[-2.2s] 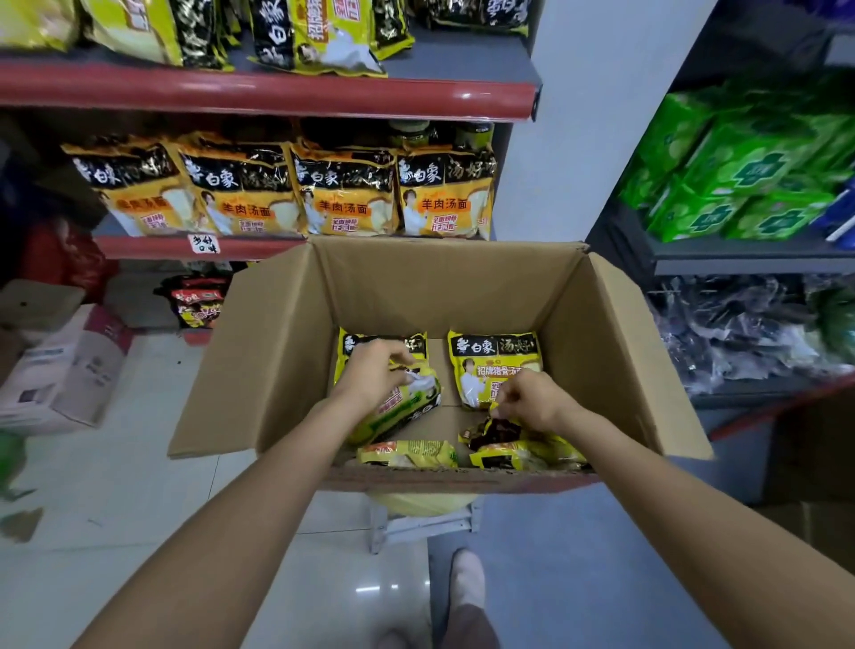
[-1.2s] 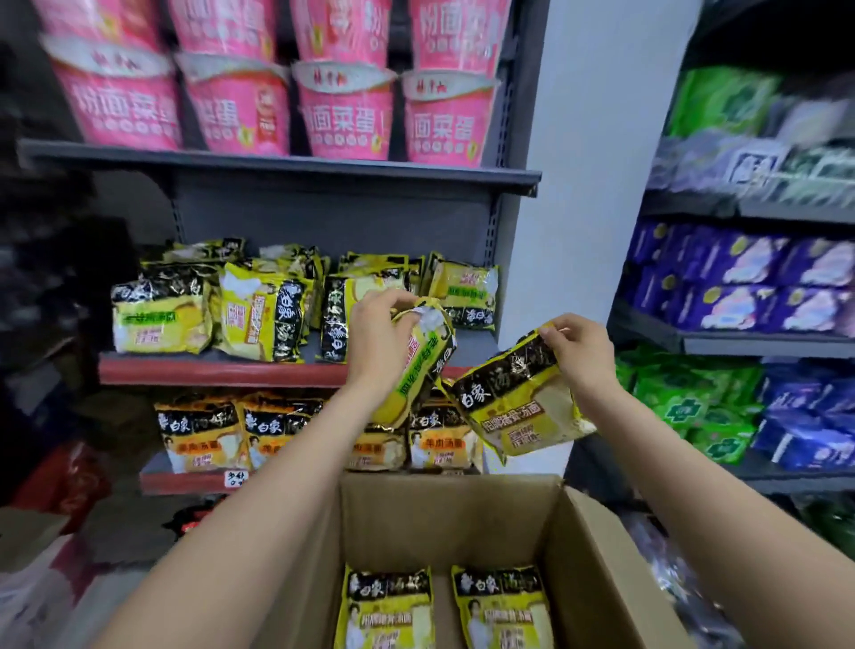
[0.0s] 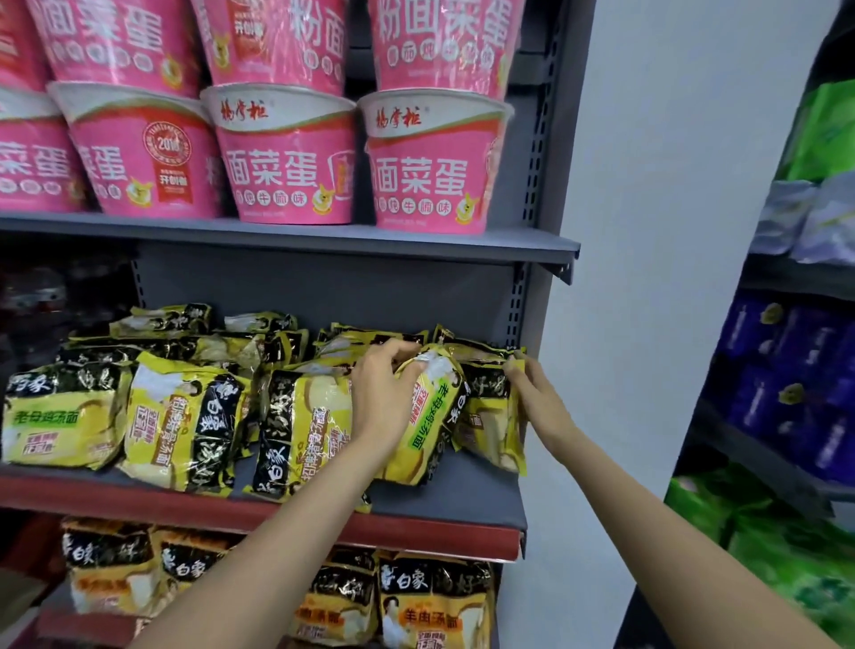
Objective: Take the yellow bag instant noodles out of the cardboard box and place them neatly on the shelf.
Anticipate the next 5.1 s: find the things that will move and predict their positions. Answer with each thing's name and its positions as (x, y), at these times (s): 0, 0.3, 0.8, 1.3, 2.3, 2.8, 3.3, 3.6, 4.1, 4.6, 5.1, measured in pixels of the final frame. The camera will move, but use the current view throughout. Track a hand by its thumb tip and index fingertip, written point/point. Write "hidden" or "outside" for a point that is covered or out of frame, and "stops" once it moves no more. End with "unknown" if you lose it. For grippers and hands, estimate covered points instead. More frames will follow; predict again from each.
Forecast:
yellow noodle bag with green label: (425, 415) (423, 415) (427, 424) (446, 416) (465, 431) (466, 419) stops
left hand: (422, 357)/(420, 346) (421, 357)/(419, 345) (423, 361)/(424, 349) (439, 357)/(442, 344) (438, 405)/(441, 361) (440, 521)/(437, 511) outside outside outside outside (327, 605)/(318, 618)
right hand: (503, 361)/(509, 352) (487, 392)/(507, 368) (497, 399)/(499, 362) (480, 396)/(492, 354) (464, 401)/(468, 360) (478, 565)/(466, 552) outside outside outside outside (504, 630)/(509, 630)

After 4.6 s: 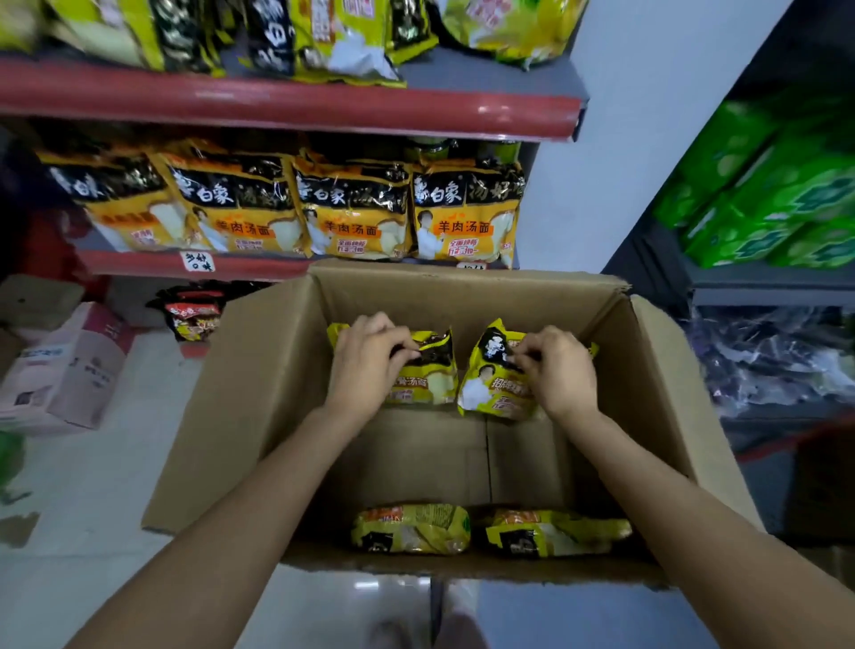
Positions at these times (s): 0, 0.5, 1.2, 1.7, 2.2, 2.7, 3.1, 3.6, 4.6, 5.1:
yellow noodle bag with brown label: (401, 365) (366, 153) outside outside outside outside outside stops
yellow noodle bag with brown label: (514, 373) (611, 177) outside outside hidden hidden hidden hidden hidden hidden
yellow noodle bag with green label: (412, 529) (412, 529) (412, 529) (412, 529) (412, 529) (412, 529) (412, 529) (412, 529) (418, 506) (404, 486)
yellow noodle bag with brown label: (550, 533) (550, 533) (550, 533) (550, 533) (550, 533) (550, 533) (550, 533) (550, 533) (525, 464) (513, 459)
left hand: (416, 352)/(412, 352) (407, 46)/(399, 57) outside outside outside outside (526, 24)/(524, 3) (503, 421)/(494, 411) (446, 477)/(439, 472) (421, 451)/(421, 416)
right hand: (516, 351)/(514, 352) (616, 91)/(613, 104) outside outside outside outside (587, 81)/(572, 60) (543, 461)/(539, 431) (517, 434)/(508, 431) (505, 449)/(498, 411)

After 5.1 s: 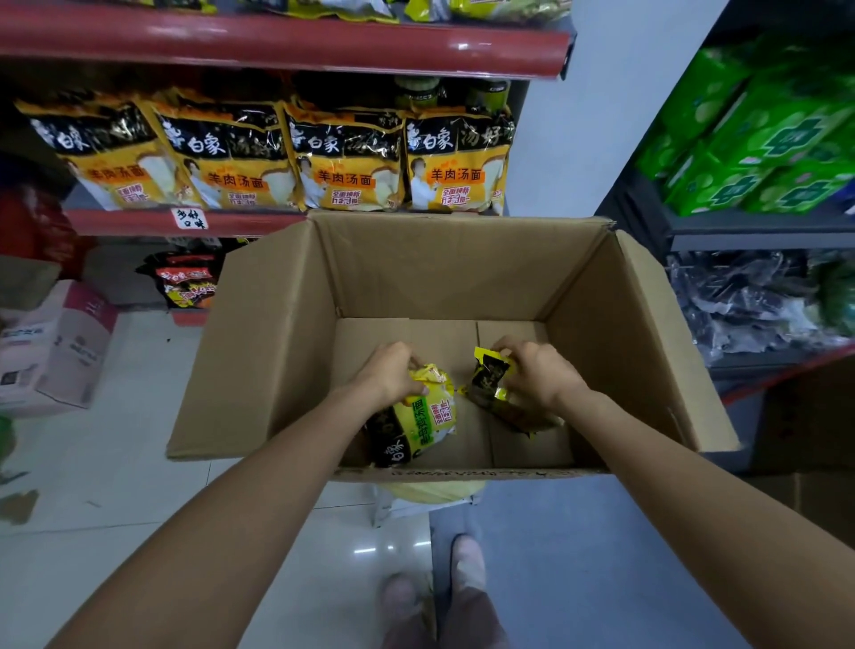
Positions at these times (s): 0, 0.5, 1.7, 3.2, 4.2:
yellow noodle bag with green label: (412, 419) (413, 312) outside outside outside
yellow noodle bag with brown label: (510, 392) (533, 315) outside outside outside
left hand: (425, 388)/(422, 358) (418, 271)/(415, 244) outside outside outside
right hand: (502, 382)/(495, 350) (524, 279)/(527, 277) outside outside outside

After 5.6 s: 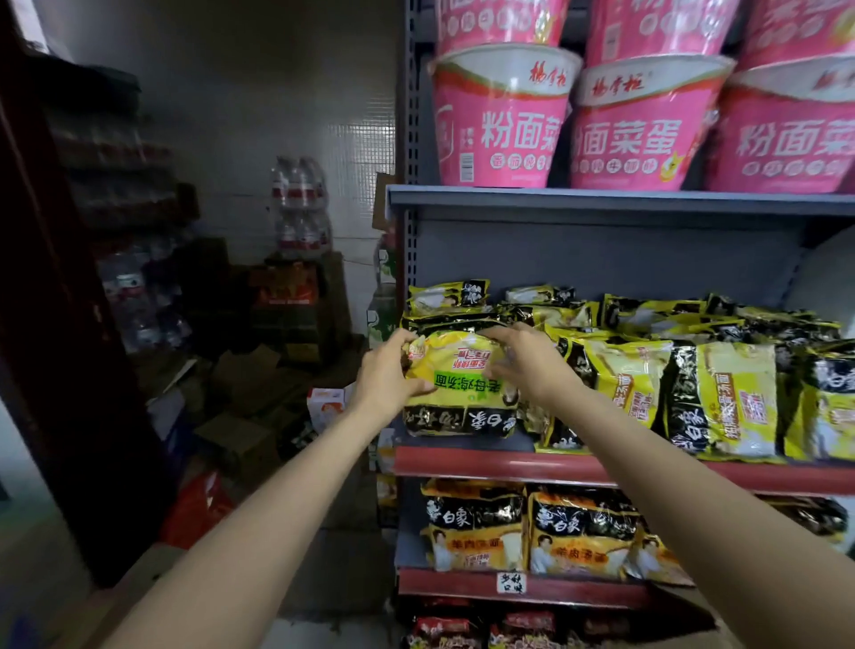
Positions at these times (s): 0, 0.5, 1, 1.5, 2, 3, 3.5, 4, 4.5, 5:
yellow and black noodle bag: (448, 296) (448, 296) (448, 296) (441, 299) (437, 303) (418, 298) (422, 291) (403, 283) (380, 286) (362, 277)
left hand: (436, 384)/(418, 341) (430, 394)/(413, 324) (422, 365)/(419, 333) (410, 292)/(416, 287) (413, 288)/(421, 278) (397, 305)/(399, 293) (404, 311)/(407, 304) (409, 301)/(417, 268) (406, 318)/(407, 281) (405, 291)/(412, 280)
right hand: (485, 367)/(477, 325) (463, 380)/(453, 334) (448, 365)/(457, 320) (455, 292)/(461, 275) (449, 289)/(443, 278) (449, 290)/(450, 276) (445, 272)/(442, 270) (440, 282)/(438, 263) (432, 297)/(422, 279) (431, 295)/(432, 291)

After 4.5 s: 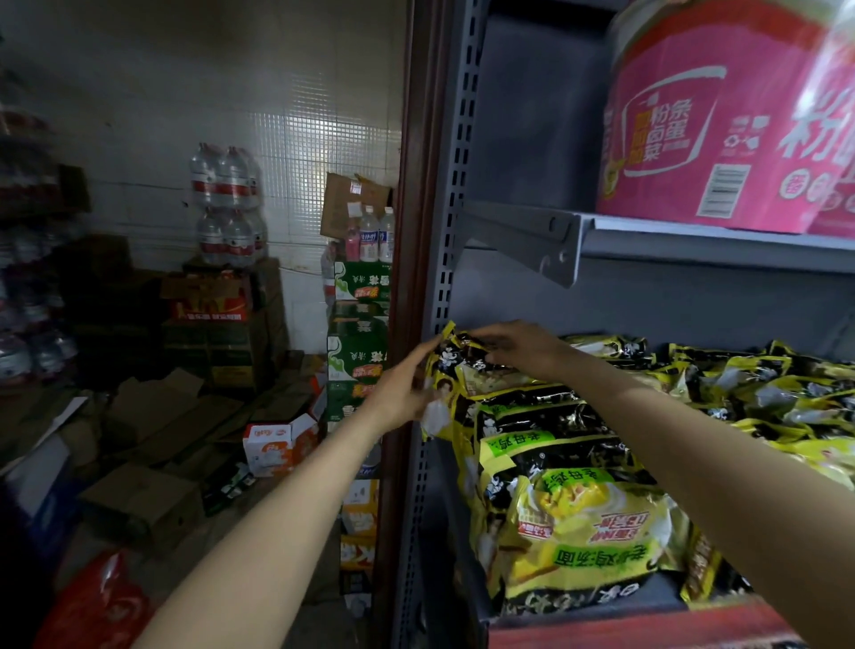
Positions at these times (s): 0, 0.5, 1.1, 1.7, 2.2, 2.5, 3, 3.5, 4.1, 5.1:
yellow and black noodle bag: (461, 368) (457, 366) (478, 359) stops
yellow and black noodle bag: (510, 389) (510, 389) (497, 381) (492, 385) (469, 390) (471, 388) (471, 385) (485, 374) (493, 376) (497, 387)
left hand: (448, 387)/(444, 332) (448, 350)/(451, 331) (473, 360)/(478, 354) (480, 378)/(476, 375) (445, 372)/(455, 360) (441, 374)/(456, 364) (451, 391)/(451, 362) (458, 358)/(457, 335) (455, 366)/(453, 385) (467, 371)/(460, 372)
right hand: (487, 358)/(466, 331) (488, 357)/(481, 349) (521, 371)/(514, 376) (517, 370)/(509, 354) (501, 373)/(487, 349) (503, 386)/(496, 357) (513, 376)/(498, 355) (525, 365)/(514, 343) (514, 360)/(491, 340) (527, 394)/(520, 382)

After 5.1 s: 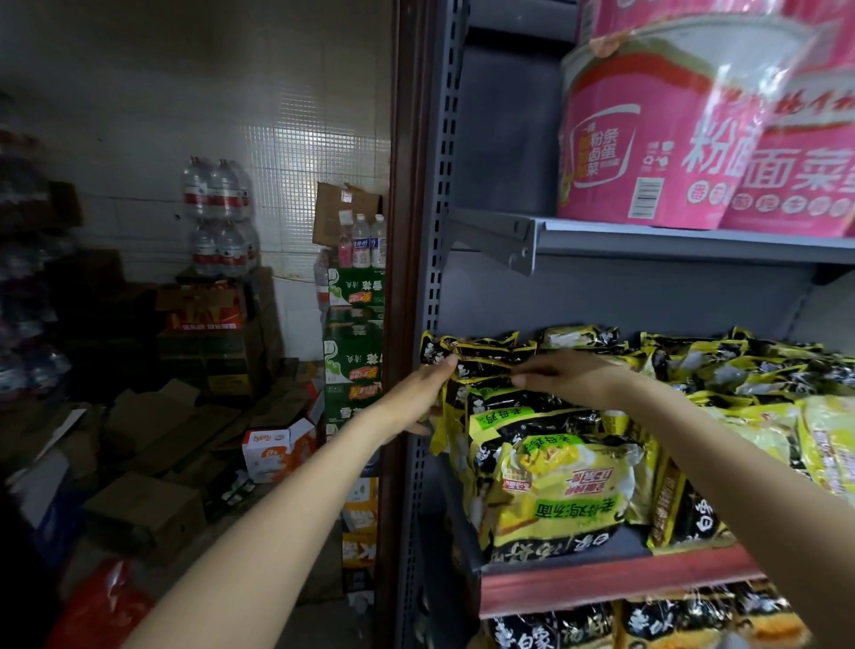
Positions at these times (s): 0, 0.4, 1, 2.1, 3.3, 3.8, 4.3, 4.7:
yellow noodle bag with green label: (561, 498) (561, 498) (561, 498) (561, 498) (559, 487) (546, 487) (552, 477) (552, 497)
left hand: (456, 358)/(451, 361) (455, 382)/(471, 374) (485, 388)/(495, 382) (491, 415)/(492, 395) (538, 454)/(524, 404) (537, 435)/(543, 409) (546, 477)/(522, 409) (540, 505)/(534, 397)
right hand: (509, 375)/(504, 367) (515, 406)/(505, 379) (513, 419)/(510, 386) (594, 500)/(550, 408) (580, 449)/(574, 421) (598, 489)/(600, 386) (609, 467)/(625, 474) (580, 513)/(580, 415)

